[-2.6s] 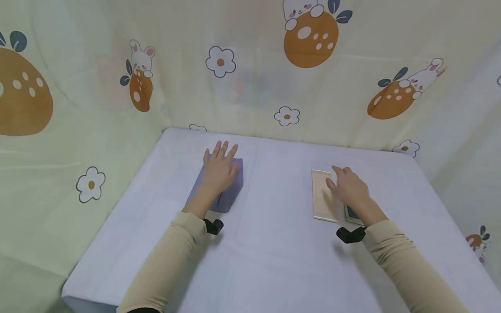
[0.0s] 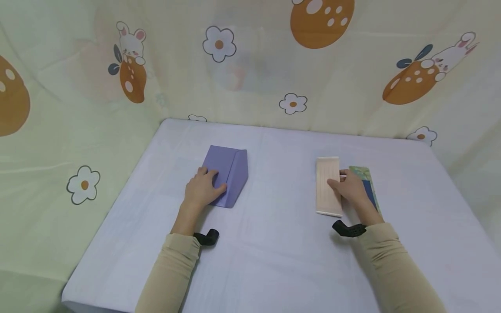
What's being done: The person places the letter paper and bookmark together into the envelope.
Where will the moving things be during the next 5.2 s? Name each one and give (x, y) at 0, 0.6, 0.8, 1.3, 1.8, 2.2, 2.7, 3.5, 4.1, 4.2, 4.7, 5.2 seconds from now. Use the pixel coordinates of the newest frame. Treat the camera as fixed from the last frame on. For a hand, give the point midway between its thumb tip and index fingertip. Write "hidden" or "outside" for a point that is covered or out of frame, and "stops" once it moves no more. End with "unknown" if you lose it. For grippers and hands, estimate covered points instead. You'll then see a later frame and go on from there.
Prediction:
cream letter paper: (328, 186) (322, 179) (323, 178) (328, 176) (318, 168) (297, 165) (285, 170) (282, 176) (288, 168) (282, 170) (275, 170) (270, 171)
right hand: (340, 176) (336, 173) (337, 171) (344, 167) (332, 161) (312, 159) (303, 162) (299, 168) (301, 166) (297, 166) (289, 168) (280, 173)

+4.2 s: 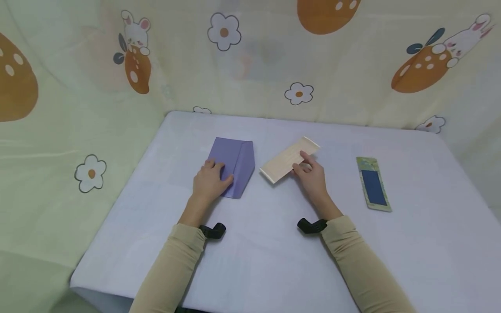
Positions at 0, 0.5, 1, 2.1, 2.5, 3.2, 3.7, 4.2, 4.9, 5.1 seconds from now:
cream letter paper: (289, 161) (282, 161) (276, 162) (268, 165) (263, 166) (250, 186) (260, 165) (268, 163) (267, 155) (265, 155)
right hand: (304, 158) (295, 159) (287, 164) (279, 163) (267, 170) (256, 185) (261, 173) (274, 163) (279, 158) (279, 160)

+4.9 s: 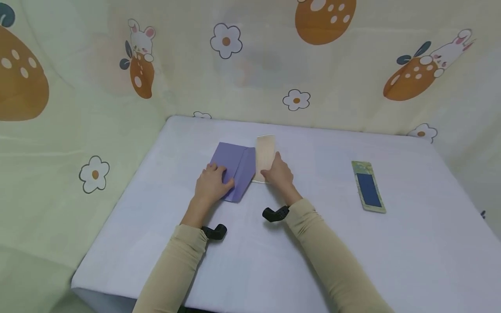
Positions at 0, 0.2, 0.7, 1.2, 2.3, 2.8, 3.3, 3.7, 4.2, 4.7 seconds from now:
cream letter paper: (265, 158) (264, 158) (276, 154) (272, 157) (244, 170) (243, 167) (240, 172) (239, 175) (238, 178) (236, 184)
right hand: (277, 161) (277, 163) (279, 163) (271, 163) (246, 180) (245, 177) (245, 178) (249, 173) (249, 176) (253, 175)

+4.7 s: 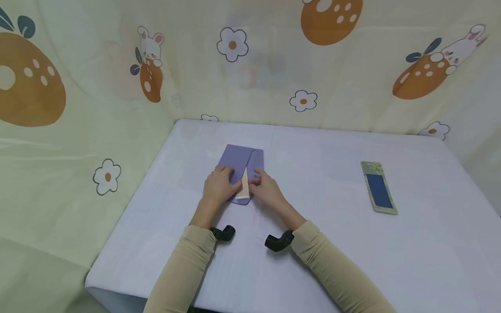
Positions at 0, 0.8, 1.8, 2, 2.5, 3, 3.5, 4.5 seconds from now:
green and blue bookmark: (379, 187) (379, 187) (379, 187) (379, 187) (379, 187) (378, 186) (378, 185) (389, 192)
right hand: (260, 176) (257, 183) (266, 173) (282, 164) (329, 162) (370, 169) (379, 173) (405, 179)

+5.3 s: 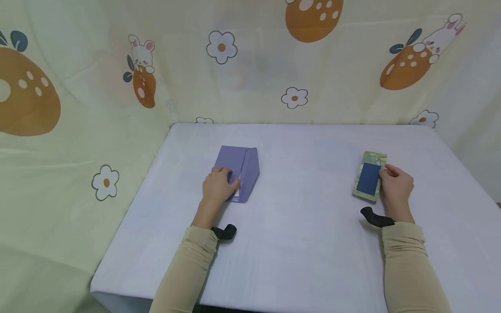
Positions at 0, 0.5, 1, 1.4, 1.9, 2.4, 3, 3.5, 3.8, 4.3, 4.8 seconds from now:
green and blue bookmark: (369, 177) (367, 175) (363, 174) (363, 174) (362, 172) (360, 171) (359, 170) (358, 170) (357, 170) (354, 170) (352, 170)
right hand: (387, 167) (384, 166) (381, 165) (380, 164) (378, 163) (377, 163) (375, 162) (374, 160) (374, 160) (371, 160) (368, 160)

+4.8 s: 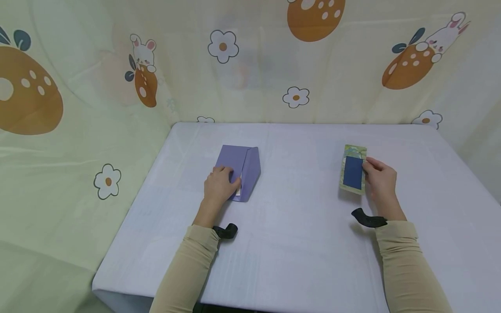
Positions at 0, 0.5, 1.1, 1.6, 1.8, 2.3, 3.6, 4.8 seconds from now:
green and blue bookmark: (353, 170) (350, 170) (346, 170) (342, 170) (341, 169) (338, 168) (327, 165) (316, 164)
right hand: (369, 160) (367, 160) (363, 160) (360, 161) (360, 161) (356, 161) (346, 159) (334, 157)

